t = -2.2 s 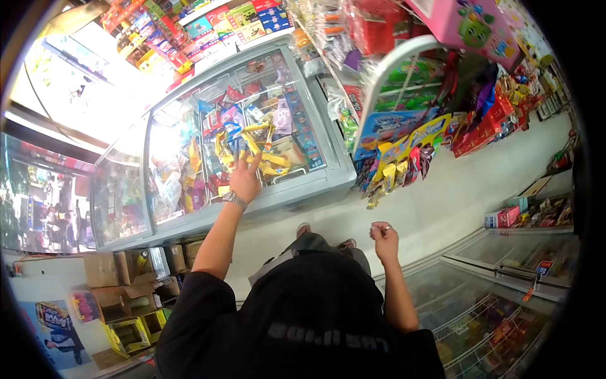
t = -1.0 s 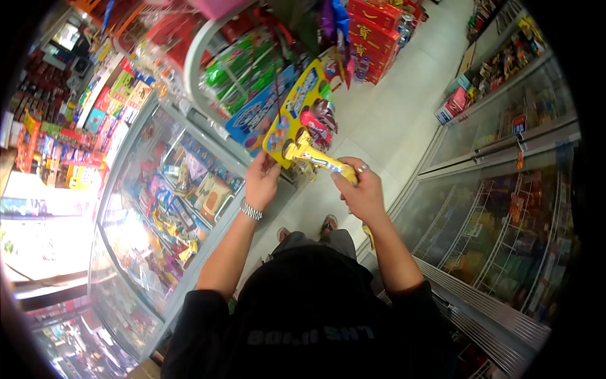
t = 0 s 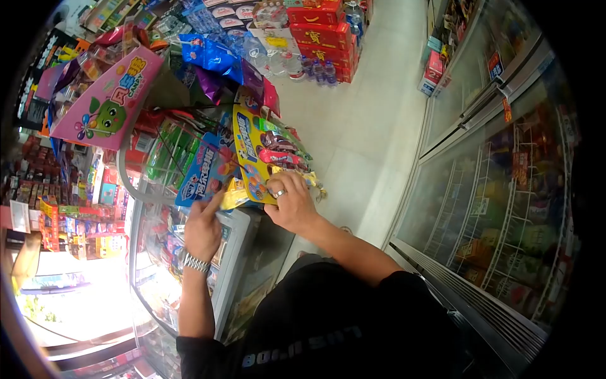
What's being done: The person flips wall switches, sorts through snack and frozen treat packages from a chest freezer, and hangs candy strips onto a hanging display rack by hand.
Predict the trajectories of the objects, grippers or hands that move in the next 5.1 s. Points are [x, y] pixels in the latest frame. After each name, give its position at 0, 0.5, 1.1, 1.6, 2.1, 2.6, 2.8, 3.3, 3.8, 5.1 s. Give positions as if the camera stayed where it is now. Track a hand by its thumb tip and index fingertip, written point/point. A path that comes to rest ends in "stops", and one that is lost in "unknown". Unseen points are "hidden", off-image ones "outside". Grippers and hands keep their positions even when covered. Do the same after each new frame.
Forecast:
pale yellow candy strip: [239, 194] [270, 196] [273, 198] [266, 191] [266, 191] [266, 191] [266, 191] [266, 191] hidden hidden
pale yellow candy strip: [179, 296] [179, 296] [179, 296] [179, 296] [179, 296] [157, 292] [159, 283] [209, 253] [245, 209] [265, 200]
left hand: [212, 215]/[220, 193] [258, 248]/[238, 226] [256, 211]/[242, 192] [245, 208]/[250, 211] [232, 227]/[222, 211] [184, 280]/[173, 284] [187, 275]/[182, 273] [253, 279]/[234, 249] [242, 210]/[234, 200] [228, 214]/[223, 206]
right hand: [268, 202]/[270, 184] [263, 213]/[258, 188] [271, 206]/[267, 197] [290, 190]/[291, 188] [278, 205]/[278, 192] [298, 217]/[300, 205] [267, 243]/[265, 238] [246, 248]/[247, 231] [274, 213]/[268, 192] [273, 197]/[271, 195]

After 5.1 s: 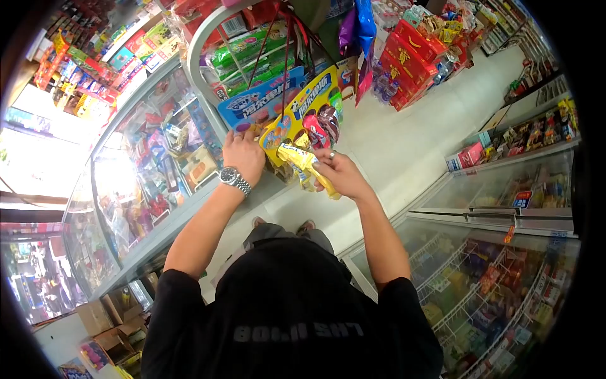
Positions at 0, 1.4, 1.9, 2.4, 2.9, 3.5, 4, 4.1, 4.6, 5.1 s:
pale yellow candy strip: [305, 163] [278, 149] [293, 154] stops
clear candy bag with blue logo: hidden [208, 97] [221, 93] [226, 108] [219, 110] [189, 190] [182, 188] [165, 183] [141, 188] [140, 198]
left hand: [255, 150]/[254, 140] [222, 162]/[222, 146] [230, 93]/[231, 86] [203, 105]/[209, 102] [222, 127]/[216, 93] [167, 207]/[178, 195] [173, 197]/[178, 186] [164, 187]/[169, 179] [131, 198]/[127, 184] [124, 201]/[121, 199]
right hand: [315, 166]/[311, 162] [323, 202]/[333, 195] [280, 242]/[287, 241] [262, 238]/[273, 236] [283, 235]/[288, 231] [239, 187]/[233, 182] [174, 173]/[173, 170] [156, 184]/[156, 183] [137, 195]/[132, 179] [136, 197]/[133, 195]

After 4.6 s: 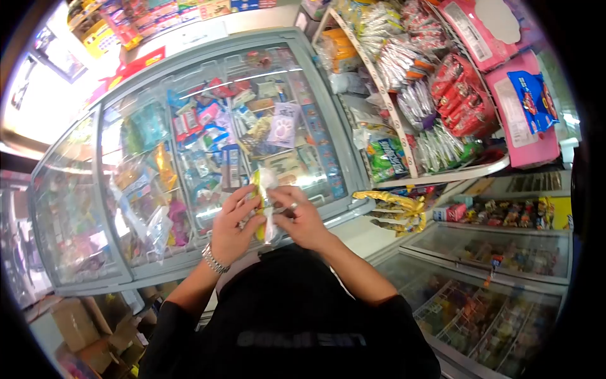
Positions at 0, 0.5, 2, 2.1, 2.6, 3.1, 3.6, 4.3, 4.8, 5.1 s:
clear candy bag with blue logo: [265, 204] [260, 217] [170, 176] [151, 176] [131, 184] stops
yellow-orange candy strip: hidden hidden [289, 186] [299, 178] [302, 174] [423, 245] [405, 291] [470, 272] [463, 251] [450, 230]
yellow-orange candy strip: hidden hidden [274, 163] [283, 150] [293, 162] stops
left hand: [264, 221]/[262, 199] [246, 222]/[242, 219] [120, 181]/[125, 184] [103, 189]/[109, 189] [239, 208]/[212, 175] [325, 213]/[325, 182] [298, 202]/[304, 181] [449, 282]/[449, 275] [439, 265]/[434, 253] [434, 260]/[427, 251]
right hand: [273, 218]/[270, 193] [276, 221]/[274, 219] [305, 192]/[315, 173] [314, 187]/[325, 170] [309, 187]/[321, 166] unknown

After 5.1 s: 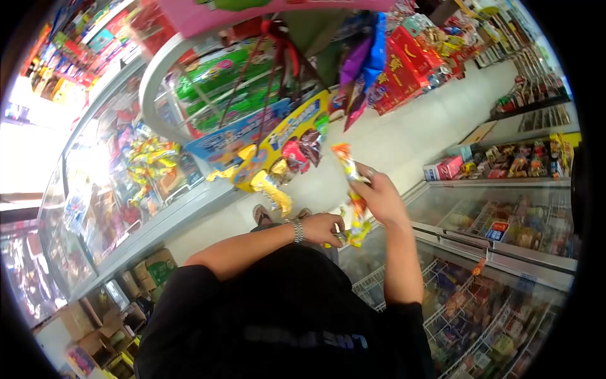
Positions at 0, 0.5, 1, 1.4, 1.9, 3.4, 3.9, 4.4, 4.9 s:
yellow-orange candy strip: [356, 204] [338, 156] [314, 153] [323, 178] [317, 183] [326, 155] [323, 145] [324, 153] [315, 146]
left hand: [340, 251]/[338, 235] [360, 193]/[354, 176] [361, 184]/[332, 164] [374, 196]/[339, 159] [359, 192]/[336, 155] [338, 141]/[342, 144] [366, 153]/[342, 122] [348, 139]/[341, 132] [343, 140]/[337, 138]
right hand: [351, 185]/[346, 171] [337, 129]/[334, 132] [338, 104]/[335, 99] [343, 130]/[328, 116] [334, 136]/[330, 116] [333, 131]/[331, 119] [322, 120]/[322, 113] [332, 120]/[333, 119] [336, 146]/[334, 145]

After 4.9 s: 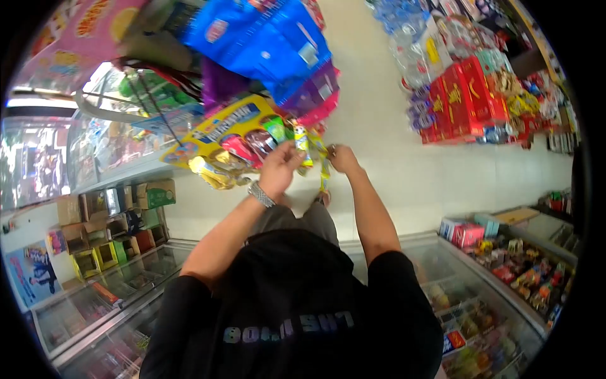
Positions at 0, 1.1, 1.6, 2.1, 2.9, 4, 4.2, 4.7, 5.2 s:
yellow-orange candy strip: [305, 147] [297, 139] [289, 145] [277, 144] [277, 144] [277, 144] [277, 144] [277, 144] hidden
yellow-orange candy strip: [139, 124] [139, 124] [139, 124] [139, 124] [104, 160] [348, 256] [317, 236] [272, 170] [292, 150]
left hand: [302, 154]/[301, 150] [299, 142]/[288, 121] [292, 129]/[285, 132] [269, 216]/[275, 202] [104, 183]/[103, 171] [310, 266]/[336, 236] [306, 272]/[311, 222] [266, 199]/[274, 188] [281, 164]/[286, 160]
right hand: [328, 156]/[329, 154] [303, 128]/[304, 109] [302, 132]/[303, 121] [324, 151]/[331, 143] [177, 202]/[180, 185] [356, 299]/[400, 249] [311, 246]/[335, 209] [286, 169]/[290, 149] [318, 136]/[309, 129]

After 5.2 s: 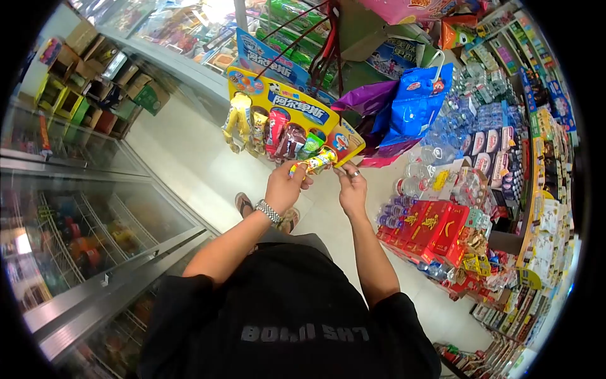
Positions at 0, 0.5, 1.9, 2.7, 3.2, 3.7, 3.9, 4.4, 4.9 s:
yellow candy display card: [294, 109] [289, 112] [257, 148] [290, 110] [290, 110] [290, 110] [290, 110] hidden hidden
yellow-orange candy strip: [314, 164] [302, 179] [407, 171] [304, 182] [320, 160] [320, 160] hidden hidden hidden
left hand: [304, 167]/[305, 167] [313, 162]/[306, 166] [278, 178]/[276, 172] [298, 200]/[298, 177] [217, 189]/[217, 176] [160, 127]/[162, 120] [156, 90]/[159, 82] [198, 26]/[202, 20] [211, 24]/[217, 20]
right hand: [339, 171]/[338, 162] [317, 176]/[316, 168] [515, 189]/[513, 186] [322, 220]/[325, 215] [277, 207]/[283, 201] [183, 132]/[190, 127] [176, 101]/[182, 97] [230, 41]/[244, 38] [301, 17]/[311, 15]

